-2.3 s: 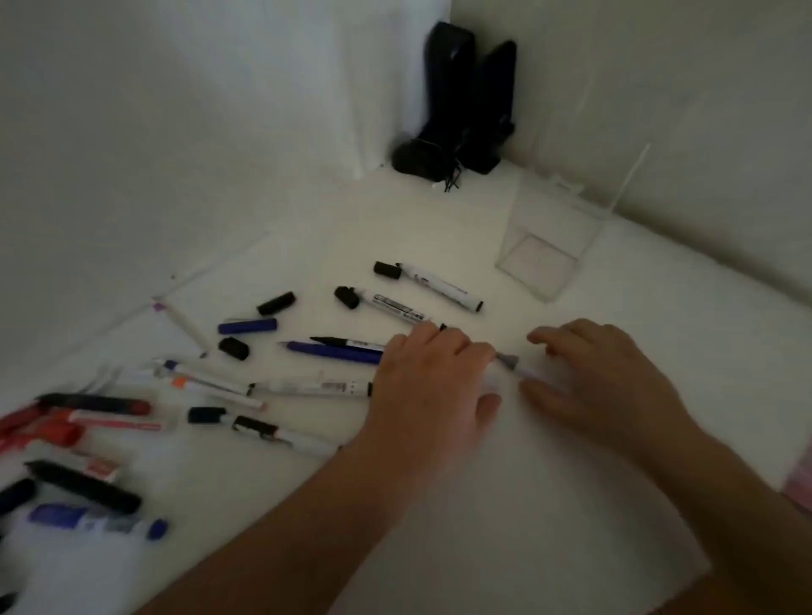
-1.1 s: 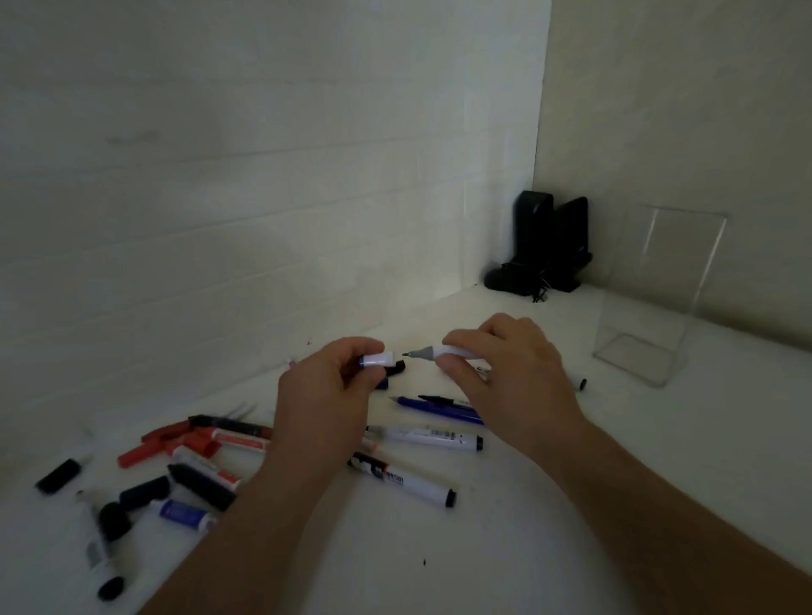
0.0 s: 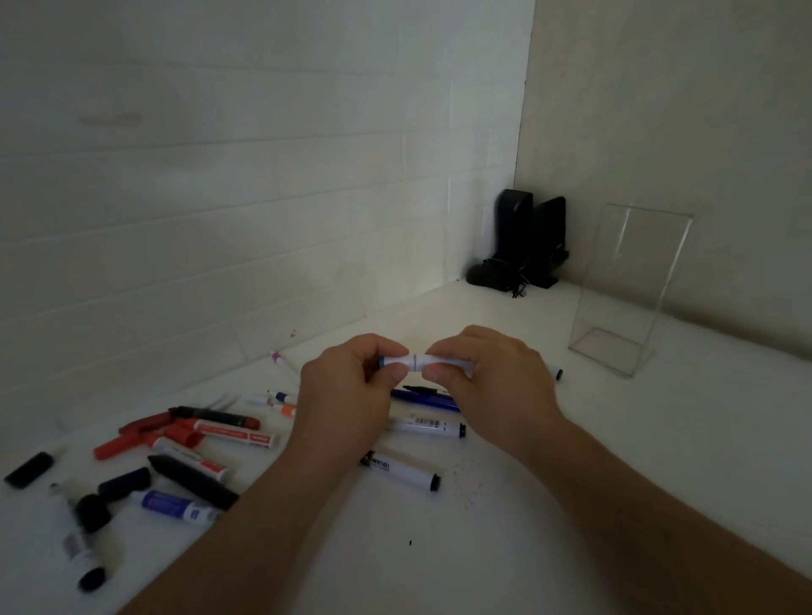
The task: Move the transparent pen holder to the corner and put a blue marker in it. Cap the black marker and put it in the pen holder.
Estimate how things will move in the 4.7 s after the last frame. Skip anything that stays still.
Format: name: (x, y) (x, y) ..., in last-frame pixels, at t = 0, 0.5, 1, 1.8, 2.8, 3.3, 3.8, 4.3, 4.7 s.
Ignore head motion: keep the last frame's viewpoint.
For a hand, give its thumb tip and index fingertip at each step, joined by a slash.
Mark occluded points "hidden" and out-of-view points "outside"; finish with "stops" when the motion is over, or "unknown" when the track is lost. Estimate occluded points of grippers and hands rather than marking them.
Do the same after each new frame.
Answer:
transparent pen holder with hinged lid: (628, 289) (628, 289) (638, 284) (657, 294) (655, 313) stops
white art marker with gray nib: (447, 364) (599, 299) (706, 284) (708, 325) (661, 278) (646, 346) stops
white cap with light blue end: (398, 363) (568, 276) (717, 255) (730, 272) (677, 220) (658, 293) stops
left hand: (400, 363)/(407, 353) (566, 304)/(557, 273) (647, 251)/(602, 215) (650, 117)/(644, 178) (661, 365)/(597, 278) (661, 375)/(587, 296) (451, 329)/(493, 317) (354, 355)/(392, 337) (347, 365)/(356, 356)
right hand: (425, 361)/(424, 354) (590, 303)/(583, 307) (631, 292)/(686, 281) (686, 319)/(672, 270) (674, 241)/(663, 223) (671, 277)/(642, 260) (625, 268)/(602, 240) (453, 375)/(443, 364) (450, 382)/(441, 379)

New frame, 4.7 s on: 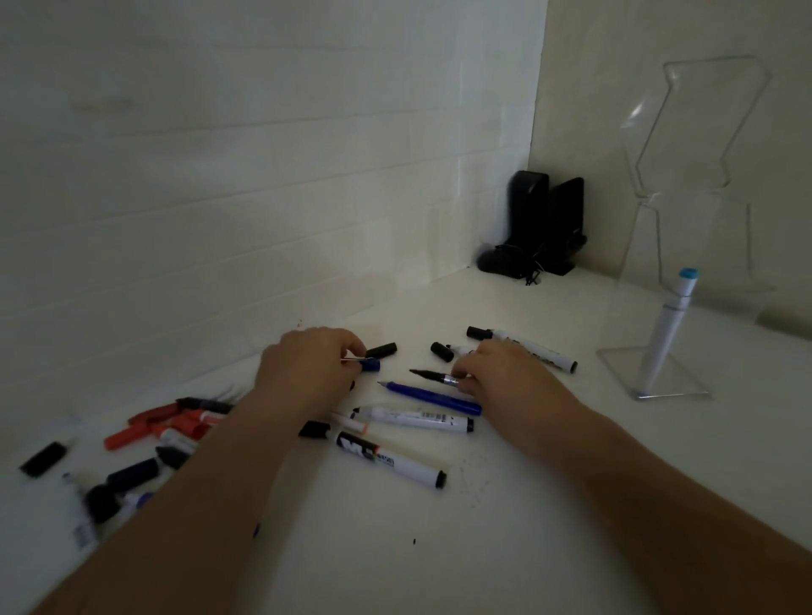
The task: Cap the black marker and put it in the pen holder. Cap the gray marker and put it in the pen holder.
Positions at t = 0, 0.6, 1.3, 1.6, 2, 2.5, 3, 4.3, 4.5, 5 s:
thin black marker: (450, 379) (462, 354) (485, 361) (491, 351) (499, 355) (482, 368) (492, 368) (677, 354) stops
slim black cap: (382, 350) (382, 350) (390, 329) (395, 317) (403, 359) (423, 369) (445, 367) (653, 318) stops
left hand: (352, 356)/(362, 347) (341, 371)/(352, 366) (391, 341)/(390, 341) (388, 316)/(409, 314) (404, 365)/(414, 348) (437, 367)/(444, 356) (448, 364)/(459, 355) (468, 403)/(488, 394) (389, 357)/(411, 349) (414, 352)/(427, 343)
right hand: (458, 375)/(449, 371) (474, 352)/(459, 344) (488, 358)/(478, 348) (481, 346)/(476, 338) (475, 354)/(475, 342) (462, 370)/(459, 358) (468, 367)/(465, 361) (756, 252)/(717, 232) (558, 298)/(542, 271) (490, 348)/(500, 353)

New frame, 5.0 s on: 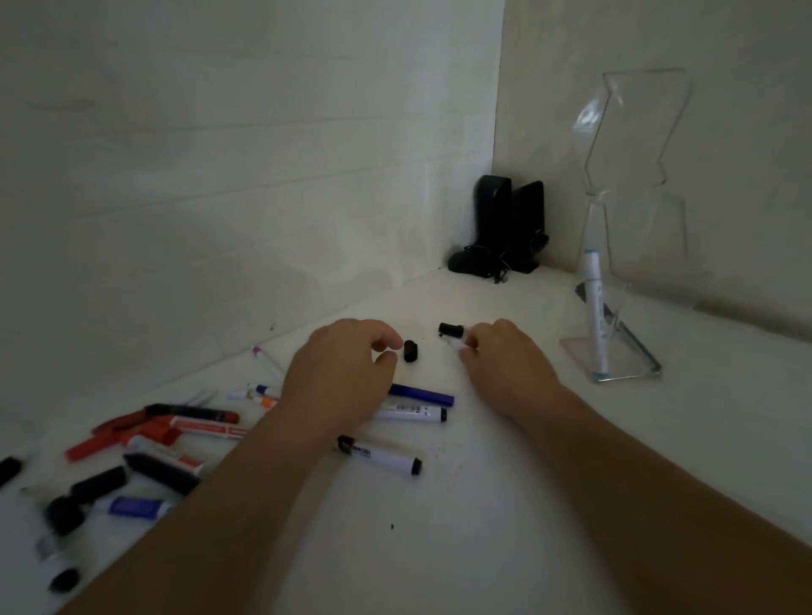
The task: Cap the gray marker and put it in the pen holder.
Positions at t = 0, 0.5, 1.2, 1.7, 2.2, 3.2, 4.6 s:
white whiteboard marker with gray print: (459, 345) (464, 329) (440, 330) (447, 340) (452, 346) (618, 307) (620, 331)
black marker cap: (410, 351) (408, 337) (369, 315) (403, 326) (411, 337) (635, 239) (607, 275)
white whiteboard marker with black end: (502, 351) (502, 351) (502, 351) (502, 351) (502, 351) (502, 351) (459, 334)
left hand: (388, 346)/(400, 336) (412, 337)/(419, 320) (356, 304)/(361, 317) (394, 316)/(396, 306) (400, 327)/(407, 326) (509, 399)/(526, 383) (425, 356)/(440, 351)
right hand: (461, 341)/(472, 347) (466, 324)/(470, 335) (430, 322)/(427, 332) (426, 334)/(424, 332) (429, 341)/(426, 338) (632, 252)/(643, 224) (437, 339)/(463, 347)

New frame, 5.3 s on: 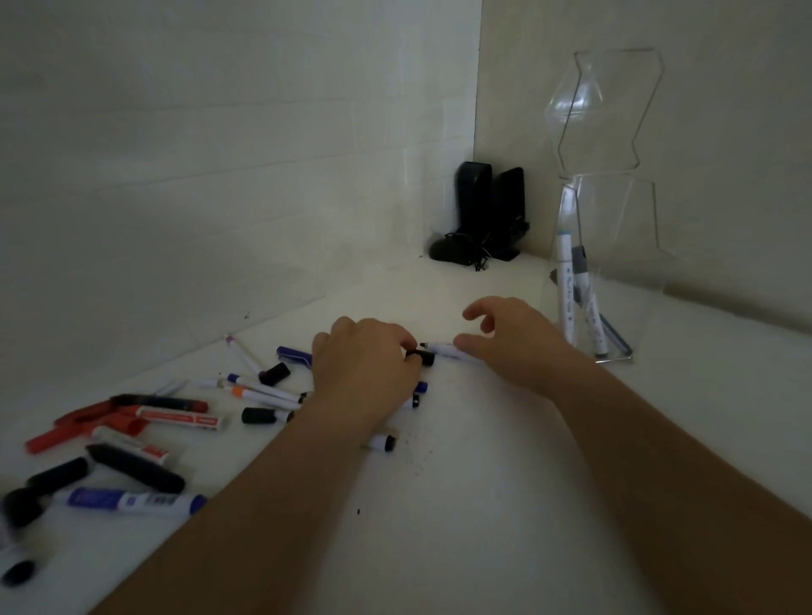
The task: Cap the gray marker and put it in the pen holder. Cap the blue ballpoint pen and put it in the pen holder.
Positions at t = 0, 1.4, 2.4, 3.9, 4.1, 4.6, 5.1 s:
white whiteboard marker with black end: (454, 353) (441, 324) (438, 306) (592, 323) stops
black marker cap: (421, 358) (389, 322) (407, 292) (603, 273) stops
blue ballpoint pen: (420, 387) (420, 387) (420, 387) (420, 387) (347, 374) (370, 337) (395, 312)
blue pen cap: (294, 355) (294, 355) (294, 355) (294, 355) (294, 357) (313, 353) (325, 312)
left hand: (415, 342)/(415, 337) (378, 320)/(392, 307) (400, 303)/(387, 278) (271, 323)/(286, 315) (272, 349)/(271, 360) (302, 348)/(319, 344) (324, 318)/(336, 300)
right hand: (450, 334)/(464, 315) (428, 328)/(421, 318) (415, 304)/(405, 293) (380, 341)/(375, 326) (347, 359)/(363, 353) (381, 339)/(381, 341) (388, 316)/(387, 310)

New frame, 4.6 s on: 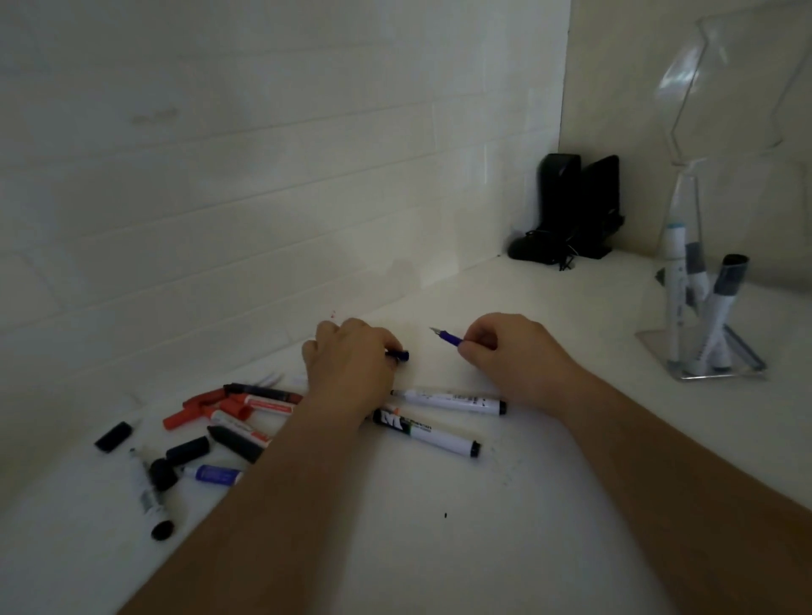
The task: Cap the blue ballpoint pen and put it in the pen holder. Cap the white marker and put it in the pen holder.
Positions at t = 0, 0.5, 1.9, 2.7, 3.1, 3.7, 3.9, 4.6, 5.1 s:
blue ballpoint pen: (457, 341) (483, 317) (575, 230) (731, 344) stops
blue pen cap: (396, 354) (411, 314) (522, 201) (758, 270) hidden hidden hidden hidden hidden
white marker with barcode: (450, 401) (450, 401) (450, 401) (450, 401) (450, 401) (485, 328) (493, 306) (478, 317) (483, 313)
black marker cap: (358, 374) (358, 374) (358, 374) (358, 374) (358, 374) (371, 318) (376, 297) (416, 303) (385, 311)
left hand: (384, 348)/(400, 344) (407, 320)/(419, 303) (459, 299)/(453, 268) (425, 333)/(454, 333) (345, 329)/(350, 324) (373, 361)/(372, 360) (377, 298)/(379, 294) (399, 292)/(410, 300) (375, 304)/(385, 299)
right hand: (463, 342)/(462, 344) (472, 319)/(470, 313) (536, 233)/(528, 210) (797, 231)/(759, 221) (460, 364)/(450, 355) (478, 324)/(478, 326) (491, 298)/(483, 294) (462, 308)/(471, 314) (477, 302)/(481, 315)

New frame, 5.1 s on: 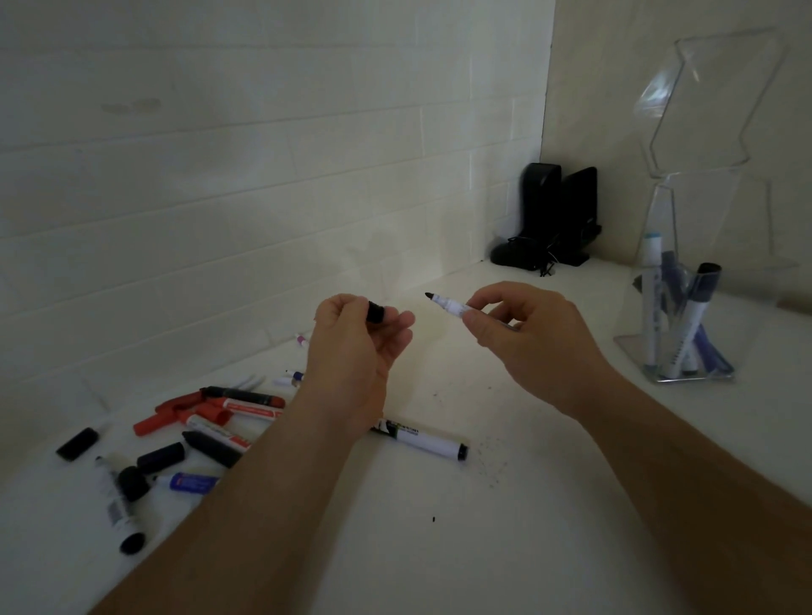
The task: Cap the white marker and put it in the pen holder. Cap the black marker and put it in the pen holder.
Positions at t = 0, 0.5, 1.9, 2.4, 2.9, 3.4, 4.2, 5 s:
white marker with barcode: (472, 316) (471, 323) (481, 320) (759, 186) (691, 325) hidden hidden hidden
black marker cap: (373, 312) (392, 304) (443, 310) outside (703, 271) hidden hidden hidden
white marker with black label: (419, 439) (419, 439) (419, 439) (419, 439) (419, 439) (419, 439) (429, 343) (431, 350)
black marker cap: (327, 416) (327, 416) (327, 416) (327, 416) (327, 416) (327, 416) (335, 337) (372, 350)
left hand: (362, 306)/(372, 300) (374, 299)/(396, 293) (430, 308)/(432, 296) (496, 368)/(519, 338) (521, 398)/(543, 381) (318, 333)/(323, 340) (345, 344)/(333, 339) (378, 361)/(372, 342)
right hand: (466, 304)/(470, 317) (457, 310)/(464, 322) (460, 317)/(458, 329) (790, 139)/(799, 116) (759, 259)/(706, 250) (385, 402)/(397, 373) (449, 344)/(438, 345) (433, 349)/(435, 345)

